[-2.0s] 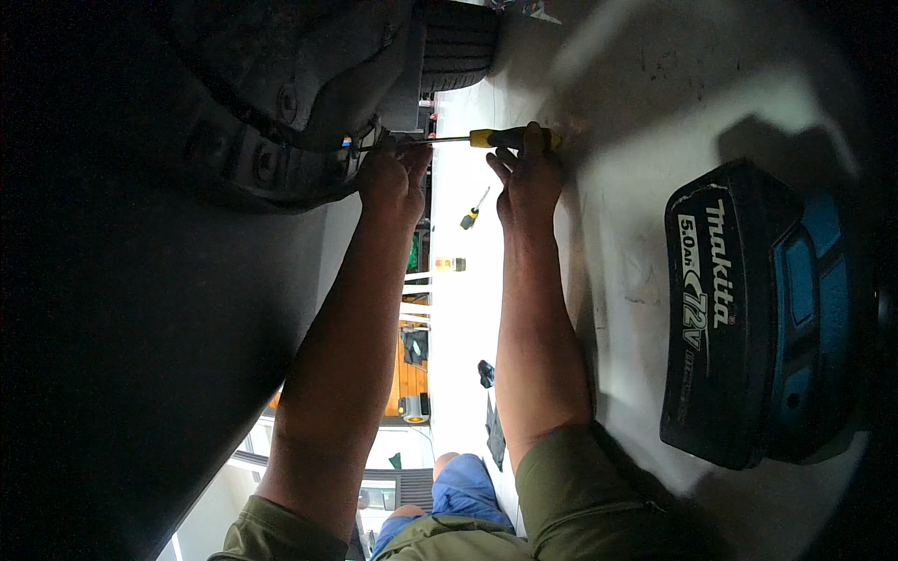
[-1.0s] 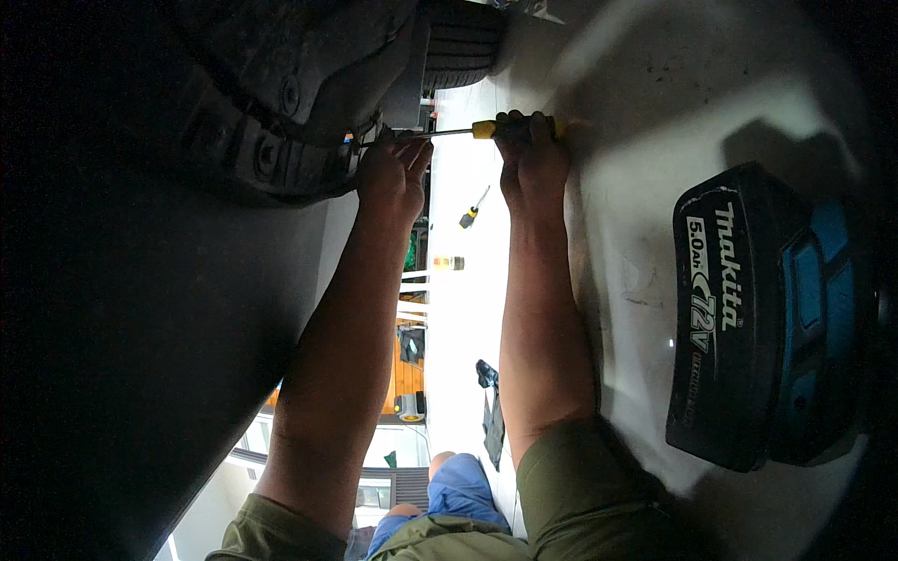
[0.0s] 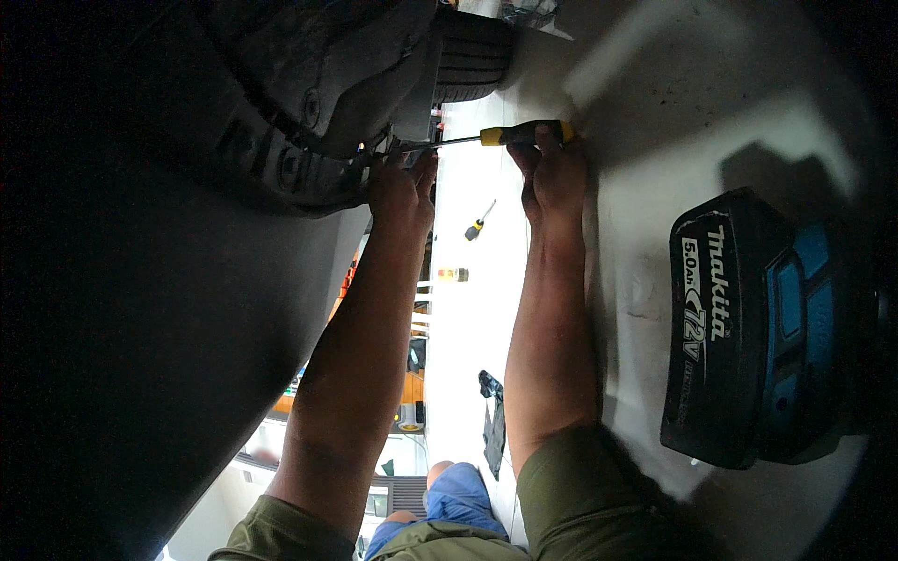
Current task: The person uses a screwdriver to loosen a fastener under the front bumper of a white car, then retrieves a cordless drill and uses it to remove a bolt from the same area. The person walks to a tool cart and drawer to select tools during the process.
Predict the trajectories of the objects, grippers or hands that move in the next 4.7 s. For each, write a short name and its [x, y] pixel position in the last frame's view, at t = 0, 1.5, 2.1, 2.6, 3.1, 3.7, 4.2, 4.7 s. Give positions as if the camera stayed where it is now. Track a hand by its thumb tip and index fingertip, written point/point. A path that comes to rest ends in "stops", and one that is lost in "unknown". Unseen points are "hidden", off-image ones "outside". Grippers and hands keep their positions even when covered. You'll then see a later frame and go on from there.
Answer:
right hand: [534, 136]/[541, 127] [555, 120]/[561, 111] [569, 124]/[571, 117] [548, 130]/[562, 116] [551, 127]/[569, 113] [563, 124]/[574, 112] [566, 121]/[574, 108] [553, 128]/[567, 112]

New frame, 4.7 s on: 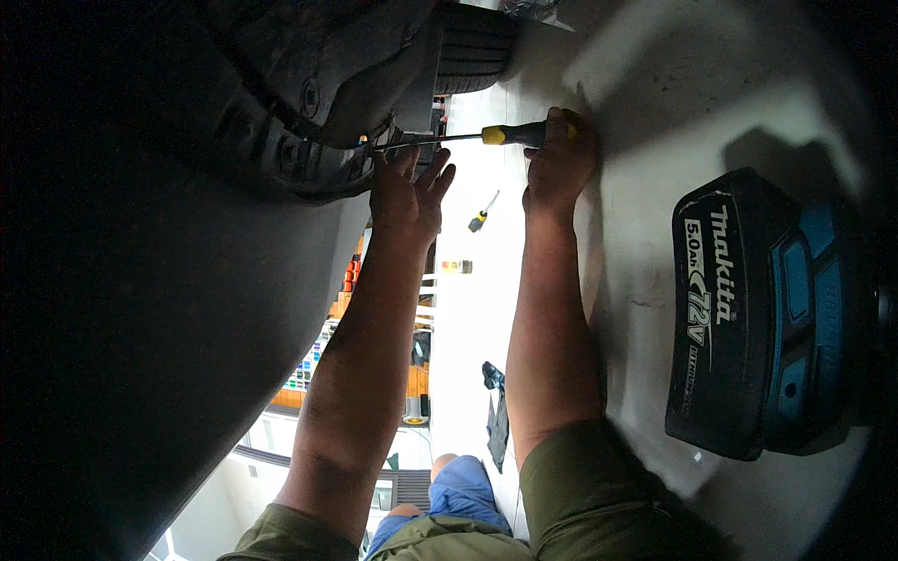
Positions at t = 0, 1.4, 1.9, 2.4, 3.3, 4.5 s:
long yellow and black screwdriver: [492, 135] [499, 114] [491, 115] [488, 110] [487, 164] [519, 174]
left hand: [407, 153]/[391, 149] [405, 130]/[420, 125] [408, 131]/[424, 125] [404, 131]/[419, 127] [411, 211]/[430, 202] [450, 415]/[448, 397]
right hand: [556, 124]/[571, 107] [555, 117]/[554, 102] [540, 107]/[541, 103] [541, 102]/[541, 97] [473, 162]/[475, 163] [502, 177]/[520, 174]

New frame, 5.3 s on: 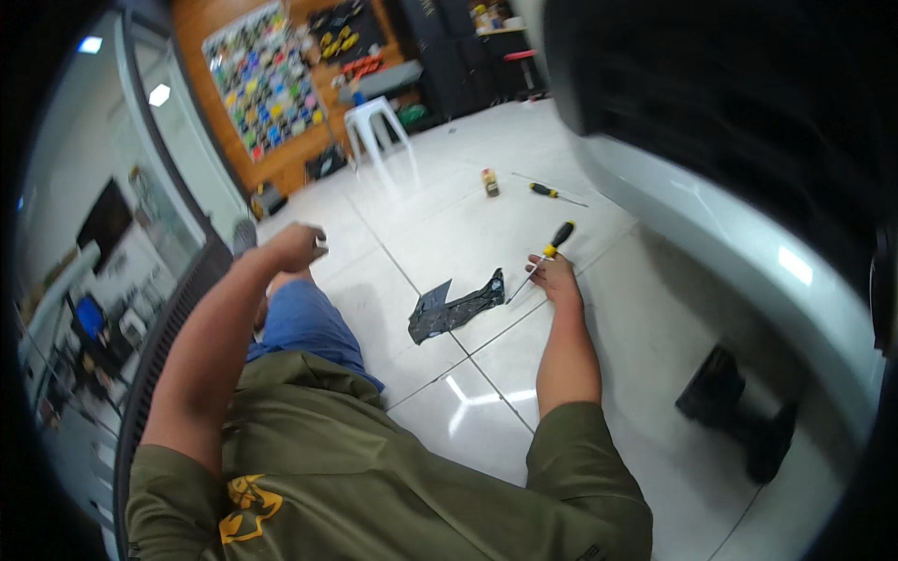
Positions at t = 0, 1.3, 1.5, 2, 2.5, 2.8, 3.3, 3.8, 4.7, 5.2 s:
long yellow and black screwdriver: [549, 252] [552, 351] [547, 357] [563, 351] [325, 313] [215, 241] [61, 321] hidden hidden hidden
left hand: [325, 253]/[321, 243] [365, 89]/[363, 90] [430, 106]/[431, 106] [498, 199]/[510, 186] [456, 190]/[467, 198] [417, 136]/[425, 138] outside unknown
right hand: [537, 260]/[541, 251] [535, 357]/[558, 350] [533, 365]/[555, 361] [553, 358]/[563, 368] [319, 300]/[308, 316] [212, 226]/[206, 243] [65, 289]/[75, 311] unknown

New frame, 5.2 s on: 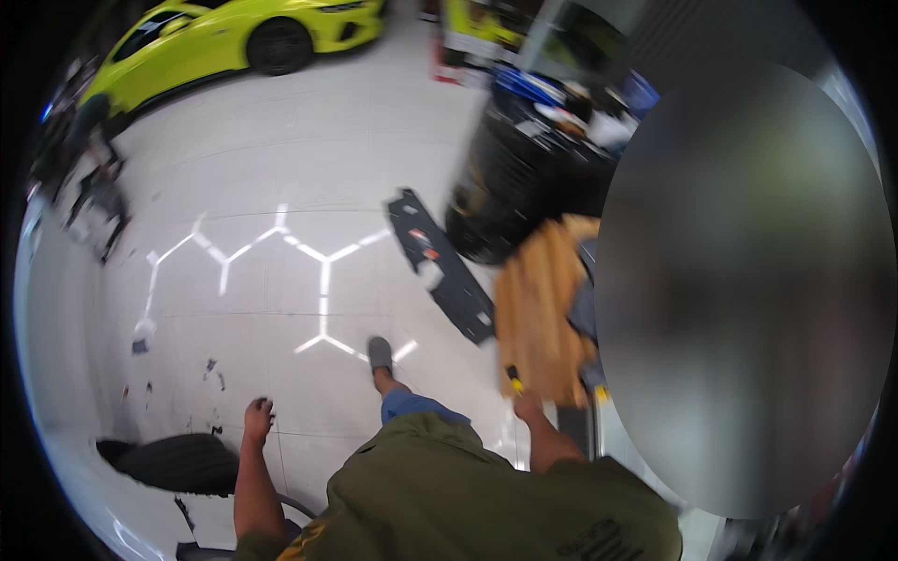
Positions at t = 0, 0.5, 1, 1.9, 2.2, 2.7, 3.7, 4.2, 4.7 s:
long yellow and black screwdriver: [516, 386] [378, 186] [285, 137] [205, 101] [198, 110] [124, 141] [67, 197] [50, 262] [58, 254]
left hand: [284, 397]/[283, 395] [264, 338]/[263, 353] [213, 166]/[211, 176] [144, 180]/[144, 190] [121, 177]/[121, 187] [106, 213]/[110, 220] [72, 285]/[76, 289] [54, 340]/[58, 346] [50, 342]/[53, 346]
right hand: [528, 396]/[533, 395] [390, 196]/[394, 197] [385, 175]/[389, 174] [209, 97]/[212, 98] [202, 105]/[206, 104] [128, 135]/[130, 135] [69, 197]/[71, 196] [51, 254]/[54, 252] [58, 252]/[61, 251]

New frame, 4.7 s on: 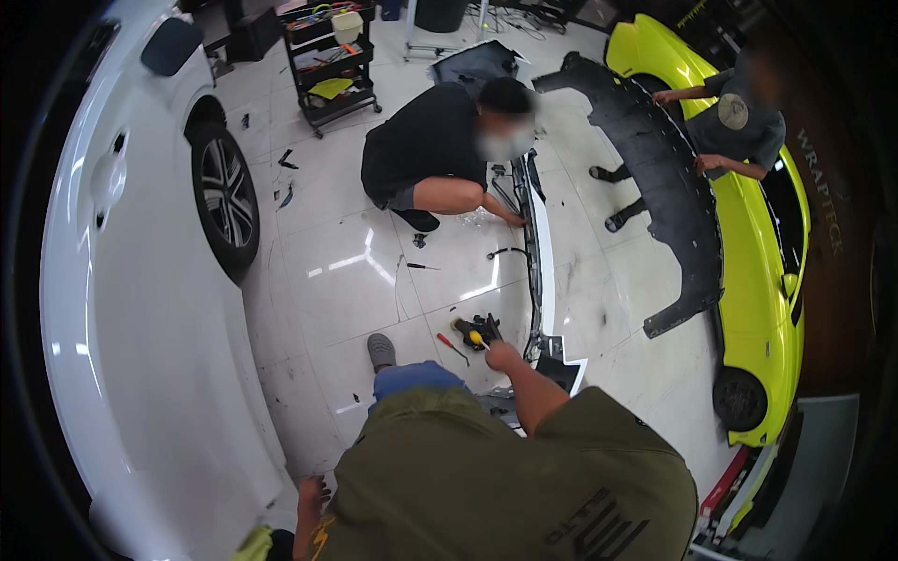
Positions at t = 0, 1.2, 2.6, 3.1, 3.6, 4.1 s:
long yellow and black screwdriver: [476, 338] [359, 67] [268, 23] [276, 26] [273, 23] [275, 17]
short yellow and black screwdriver: hidden [320, 17] [320, 17] [320, 6] outside outside
left hand: [318, 473]/[318, 473] [282, 88]/[278, 92] [272, 26]/[272, 29] [280, 29]/[279, 33] [276, 29]/[276, 31] [277, 22]/[278, 25]
right hand: [486, 352]/[490, 354] [364, 75]/[366, 77] [334, 10]/[331, 12] [333, 4]/[334, 2] [326, 12]/[322, 14] [370, 3]/outside

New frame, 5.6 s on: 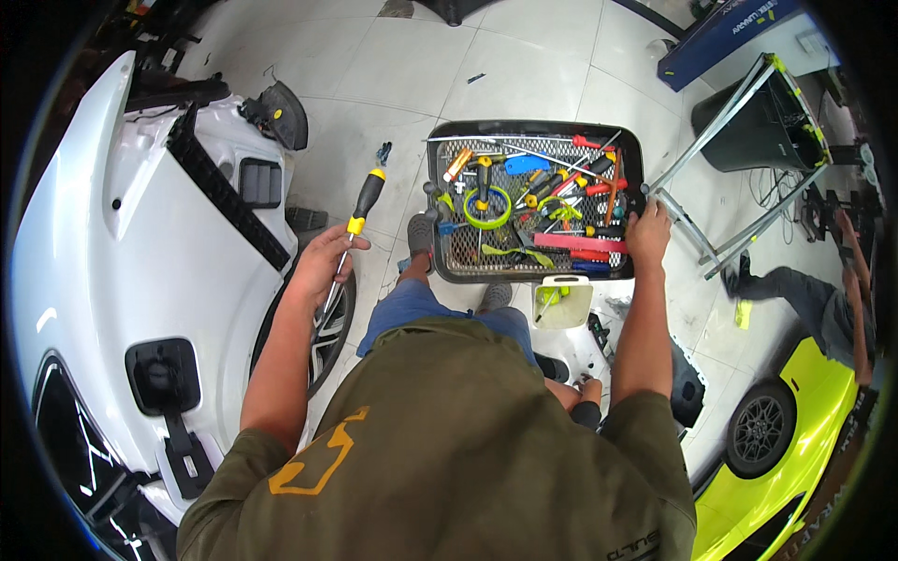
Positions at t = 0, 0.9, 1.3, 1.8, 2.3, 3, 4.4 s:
long yellow and black screwdriver: [355, 224] [357, 123] [450, 175] [535, 205] [520, 225] stops
small silver wrench: hidden hidden [538, 210] [561, 293] [533, 306] [488, 226] [448, 262]
left hand: [348, 238]/[358, 226] [357, 161]/[370, 147] [431, 196]/[449, 173] [497, 196]/[503, 188] [491, 227]/[499, 224] [493, 220]/[493, 233] [444, 251]/[435, 244]
right hand: [638, 208]/[649, 191] [452, 178]/[453, 174] [562, 197]/[559, 190] [599, 281]/[586, 264] [542, 306]/[549, 287] [490, 261]/[478, 261] [456, 279]/[449, 285]

